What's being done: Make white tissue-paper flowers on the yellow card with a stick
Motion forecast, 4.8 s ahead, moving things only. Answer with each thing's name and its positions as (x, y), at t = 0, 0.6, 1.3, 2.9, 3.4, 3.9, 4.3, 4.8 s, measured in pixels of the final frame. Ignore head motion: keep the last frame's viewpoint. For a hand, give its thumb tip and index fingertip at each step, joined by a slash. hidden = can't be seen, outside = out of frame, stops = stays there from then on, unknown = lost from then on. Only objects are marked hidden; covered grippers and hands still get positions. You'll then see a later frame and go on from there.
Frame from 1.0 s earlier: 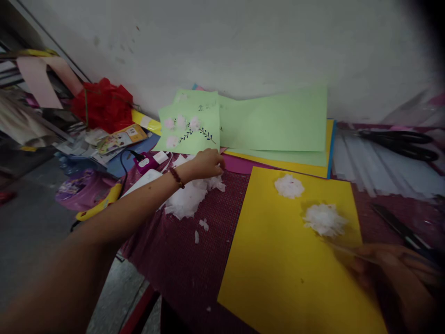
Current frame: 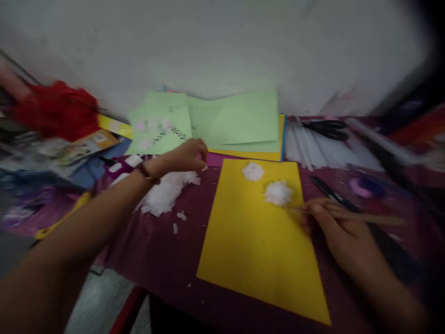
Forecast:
thin wooden stick: (348, 215) (333, 214) (336, 218) (357, 223) (355, 221) (352, 218) (330, 220) (343, 214)
small white tissue piece: (204, 167) (263, 193) (269, 201) hidden hidden hidden hidden hidden
small white tissue piece: hidden hidden hidden hidden hidden (212, 179) (273, 189) (266, 209)
left hand: (202, 165)/(203, 166) (268, 187)/(269, 187) (269, 198)/(270, 198) (200, 171)/(202, 173) (191, 178)/(196, 180) (210, 178)/(207, 179) (277, 191)/(272, 191) (261, 207)/(265, 210)
right hand: (308, 202)/(304, 217) (307, 201)/(302, 216) (311, 204)/(302, 215) (319, 208)/(306, 219) unknown

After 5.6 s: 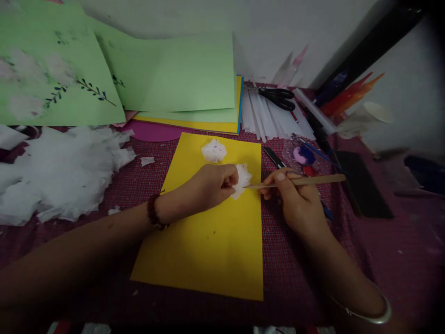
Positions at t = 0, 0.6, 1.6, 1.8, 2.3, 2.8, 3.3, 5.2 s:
thin wooden stick: (295, 182) (286, 193) (284, 186) (283, 185) (289, 185) (285, 186) (279, 184) hidden
small white tissue piece: (147, 161) (147, 161) (161, 164) (187, 159) (226, 173) (222, 168) (227, 192) hidden
left hand: (232, 189)/(233, 190) (225, 169)/(223, 174) (148, 163)/(144, 164) (182, 161)/(176, 161) (222, 174)/(223, 175) (221, 164)/(218, 171) (224, 188)/(224, 190) (97, 152)/(112, 152)
right hand: (274, 173)/(266, 186) (261, 186)/(258, 197) (270, 175)/(262, 191) (265, 180)/(260, 191) (266, 177)/(260, 188) (267, 178)/(261, 190) (259, 176)/(254, 187) unknown

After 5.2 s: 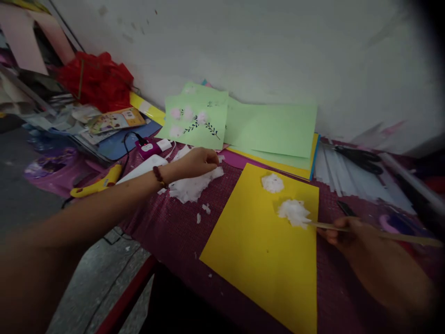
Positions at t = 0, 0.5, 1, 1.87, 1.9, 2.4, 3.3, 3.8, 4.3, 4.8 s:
thin wooden stick: hidden hidden (372, 241) (366, 255) (364, 256) (315, 255) (354, 254) (339, 244) (356, 246) (331, 251)
small white tissue piece: hidden hidden (234, 165) (274, 208) (274, 208) (272, 208) (279, 216) (277, 207) (288, 219) (285, 215)
left hand: (213, 165)/(217, 167) (220, 160)/(222, 164) (233, 163)/(233, 165) (276, 207)/(274, 208) (275, 208)/(274, 209) (273, 207)/(273, 208) (284, 216)/(278, 214) (280, 209)/(277, 208) (280, 211)/(282, 214) (286, 205)/(284, 206)

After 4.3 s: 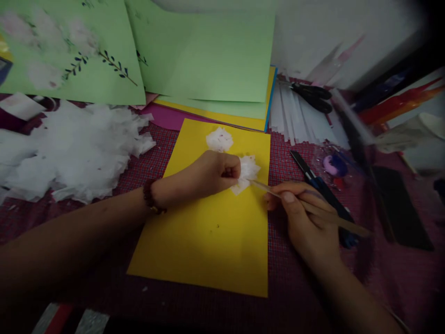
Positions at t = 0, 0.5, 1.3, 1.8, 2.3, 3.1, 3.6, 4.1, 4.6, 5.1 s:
thin wooden stick: (307, 206) (282, 216) (316, 226) (303, 213) (294, 203) (297, 200) (301, 211) (300, 217) (314, 197) (295, 193)
small white tissue piece: hidden hidden hidden hidden hidden (142, 121) (248, 195) (258, 207) (228, 159) (221, 169)
left hand: (231, 179)/(233, 183) (235, 171)/(234, 172) (226, 174)/(233, 171) (150, 137)/(158, 146) (118, 111)/(120, 114) (147, 131)/(130, 139) (245, 199)/(227, 208) (262, 202)/(251, 199) (233, 158)/(227, 154) (228, 165)/(223, 162)
right hand: (282, 193)/(271, 194) (260, 206)/(252, 205) (284, 210)/(270, 210) unknown

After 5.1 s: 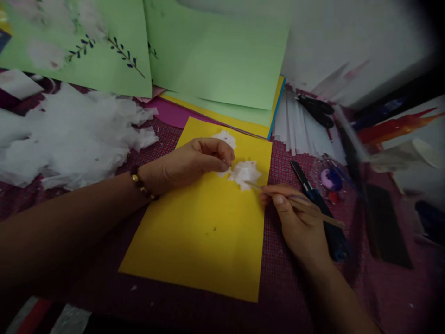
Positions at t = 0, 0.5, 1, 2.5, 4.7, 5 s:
thin wooden stick: (293, 204) (296, 204) (321, 214) (315, 217) (283, 210) (302, 219)
small white tissue piece: (224, 173) (230, 191) (248, 186) (248, 189) hidden hidden
small white tissue piece: hidden hidden hidden hidden (135, 102) (193, 128)
left hand: (231, 169)/(226, 166) (233, 191)/(235, 193) (242, 184)/(245, 188) (243, 183)/(243, 192) (135, 95)/(140, 100) (202, 131)/(195, 136)
right hand: (274, 194)/(262, 193) (273, 191)/(262, 191) (296, 195)/(281, 200) (287, 199)/(273, 203) (271, 214)/(266, 207) (287, 205)/(269, 207)

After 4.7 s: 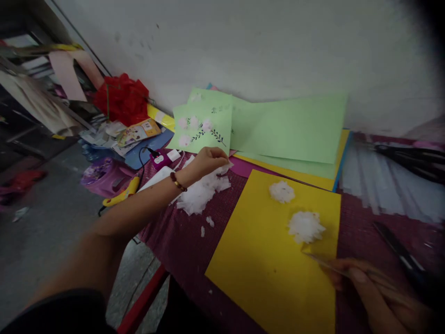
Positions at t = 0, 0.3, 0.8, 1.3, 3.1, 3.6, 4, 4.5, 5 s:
thin wooden stick: (369, 283) (388, 297) (357, 285) (371, 282) hidden (360, 286) (382, 302) (371, 282) (371, 283)
small white tissue piece: (227, 166) (265, 190) (294, 221) (303, 237) hidden hidden hidden hidden hidden
small white tissue piece: hidden hidden hidden hidden hidden (228, 165) (282, 199) (293, 221) (301, 236)
left hand: (228, 163)/(229, 164) (270, 192)/(266, 195) (291, 221)/(289, 222) (293, 226)/(303, 228) (238, 190)/(242, 184) (224, 169)/(226, 173) (282, 204)/(271, 204) (291, 222)/(287, 222) (291, 228)/(299, 230)
right hand: (349, 283)/(339, 270) (361, 273)/(339, 268) (333, 267)/(318, 254) (349, 264)/(332, 253) unknown

